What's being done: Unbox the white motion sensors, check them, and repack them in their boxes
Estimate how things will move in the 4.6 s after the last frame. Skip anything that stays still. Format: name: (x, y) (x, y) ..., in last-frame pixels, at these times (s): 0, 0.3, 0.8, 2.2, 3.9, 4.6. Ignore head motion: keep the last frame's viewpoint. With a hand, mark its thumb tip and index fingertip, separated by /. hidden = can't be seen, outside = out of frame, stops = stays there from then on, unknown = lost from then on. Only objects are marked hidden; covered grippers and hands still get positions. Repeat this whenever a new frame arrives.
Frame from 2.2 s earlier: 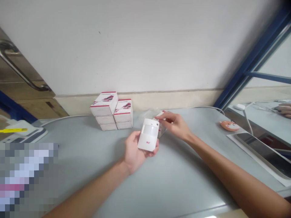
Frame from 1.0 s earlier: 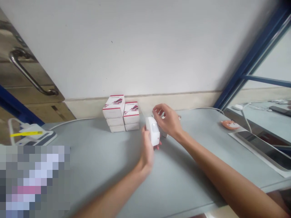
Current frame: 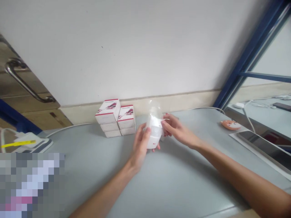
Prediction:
white motion sensor: (154, 133) (167, 135) (167, 134) (163, 137) (155, 126) (156, 129)
clear plastic bag: (155, 114) (167, 123) (168, 125) (163, 134) (154, 125) (156, 129)
left hand: (151, 127)/(154, 126) (166, 136)/(167, 131) (164, 143)/(162, 129) (168, 149)/(162, 137) (159, 136)/(145, 118) (160, 137)/(147, 129)
right hand: (161, 122)/(161, 123) (174, 136)/(170, 132) (173, 140)/(169, 131) (169, 150)/(161, 148) (169, 132)/(167, 129) (168, 129)/(170, 127)

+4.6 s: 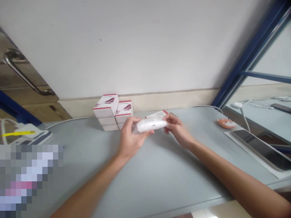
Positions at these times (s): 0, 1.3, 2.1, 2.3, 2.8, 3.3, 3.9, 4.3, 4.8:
white motion sensor: (151, 125) (151, 125) (145, 130) (150, 117) (174, 106) (170, 107) (168, 108) (172, 107) (167, 111)
clear plastic bag: (151, 125) (151, 125) (144, 128) (149, 116) (174, 105) (170, 105) (168, 107) (172, 106) (167, 108)
red and white sensor box: (159, 116) (159, 116) (159, 116) (159, 116) (165, 113) (164, 116) (161, 115) (162, 116) (158, 115)
left hand: (154, 132)/(143, 124) (141, 119)/(149, 124) (135, 118)/(149, 120) (141, 121)/(150, 123) (170, 118)/(167, 112) (170, 125)/(167, 113) (164, 128)/(164, 112) (170, 129)/(166, 111) (164, 128)/(160, 110)
right hand: (163, 125)/(166, 124) (163, 120)/(165, 125) (150, 141)/(147, 126) (156, 127)/(155, 116) (176, 112)/(178, 107) (171, 114)/(173, 108) (171, 114)/(173, 108) (173, 120)/(177, 109) (171, 119)/(169, 108)

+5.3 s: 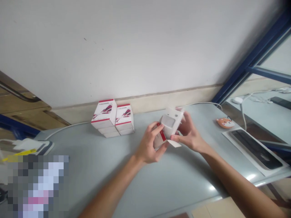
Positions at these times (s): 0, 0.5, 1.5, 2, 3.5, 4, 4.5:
white motion sensor: (171, 123) (164, 131) hidden hidden hidden hidden hidden
red and white sensor box: (161, 138) (159, 135) (159, 132) (162, 131) (158, 125) (152, 128) (153, 128)
left hand: (167, 145)/(164, 126) (166, 143)/(162, 129) (164, 141)/(162, 132) (166, 142)/(166, 133) (157, 137)/(157, 127) (156, 142)/(157, 133) (157, 136)/(153, 132)
right hand: (172, 138)/(175, 111) (178, 131)/(165, 135) (166, 138)/(165, 122) (168, 135)/(164, 128) unknown

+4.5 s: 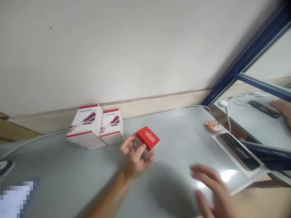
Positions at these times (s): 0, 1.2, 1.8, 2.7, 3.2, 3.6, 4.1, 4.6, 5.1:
red and white sensor box: (146, 143) (106, 123) (124, 116) (165, 110) (196, 102) (194, 102) (190, 103) stops
red and white sensor box: (85, 124) (85, 124) (107, 121) (150, 113) (180, 104) (177, 104) (178, 104) (175, 105) (174, 107)
stack of red and white boxes: (105, 133) (105, 133) (121, 136) (158, 130) (187, 122) (187, 122) (178, 118) stops
left hand: (150, 146)/(147, 143) (68, 125)/(81, 121) (103, 126)/(106, 122) unknown
right hand: (189, 188)/(187, 172) (118, 135)/(120, 118) (135, 134)/(138, 118) (169, 125)/(170, 113) (197, 114)/(195, 108) (196, 115)/(194, 109) (187, 119)/(188, 105) (176, 119)/(176, 107) (174, 119)/(179, 108)

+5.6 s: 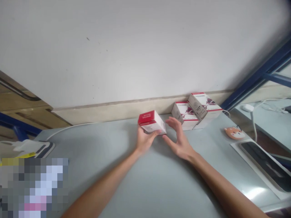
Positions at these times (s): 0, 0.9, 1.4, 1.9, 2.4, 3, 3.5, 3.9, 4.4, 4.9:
red and white sensor box: (152, 122) (157, 124) (165, 128) (165, 127) (165, 127) (169, 141) (164, 134) (164, 134) (164, 133) (163, 132)
left hand: (161, 130)/(151, 120) (165, 132)/(154, 120) (161, 133)/(158, 119) (161, 133)/(159, 121) (160, 133)/(159, 120) (174, 148)/(180, 151) (161, 140)/(164, 141) (162, 141)/(165, 140) (161, 139)/(163, 137) (161, 138)/(159, 134)
right hand: (164, 136)/(168, 120) (165, 134)/(166, 119) (170, 133)/(170, 122) (171, 132)/(170, 121) (171, 133)/(170, 122) (177, 121)/(174, 130) (176, 134)/(172, 130) (171, 139)/(171, 134) (179, 134)/(173, 131) (177, 133)/(167, 133)

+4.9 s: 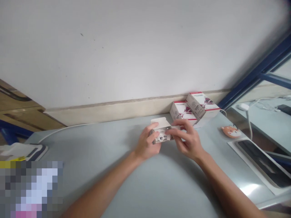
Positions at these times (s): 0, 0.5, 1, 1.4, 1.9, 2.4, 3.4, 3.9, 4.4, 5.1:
red and white sensor box: (161, 132) (161, 130) (160, 129) (160, 129) (162, 128) (154, 124) (153, 124) (154, 122) (158, 125) (161, 127)
small bag of screws: hidden (169, 133) (168, 134) (168, 134) (179, 124) (171, 137) stops
small white mounting bracket: (161, 136) (160, 133) (160, 134) (160, 134) (160, 134) (152, 124) (177, 124) (170, 133) (171, 135) hidden
left hand: (160, 138)/(158, 135) (162, 136)/(156, 130) (162, 136)/(157, 130) (162, 136)/(158, 129) (162, 136)/(158, 129) (160, 131)/(144, 119) (160, 131)/(144, 119) (159, 129)/(144, 115) (161, 134)/(154, 128) (159, 136)/(160, 134)
right hand: (175, 133)/(166, 133) (169, 136)/(166, 132) (168, 135)/(167, 134) (169, 135)/(167, 133) (180, 126)/(181, 127) (170, 137)/(169, 137) (176, 127)/(177, 124) (173, 129)/(168, 124) (175, 129)/(168, 124) (172, 128)/(169, 123)

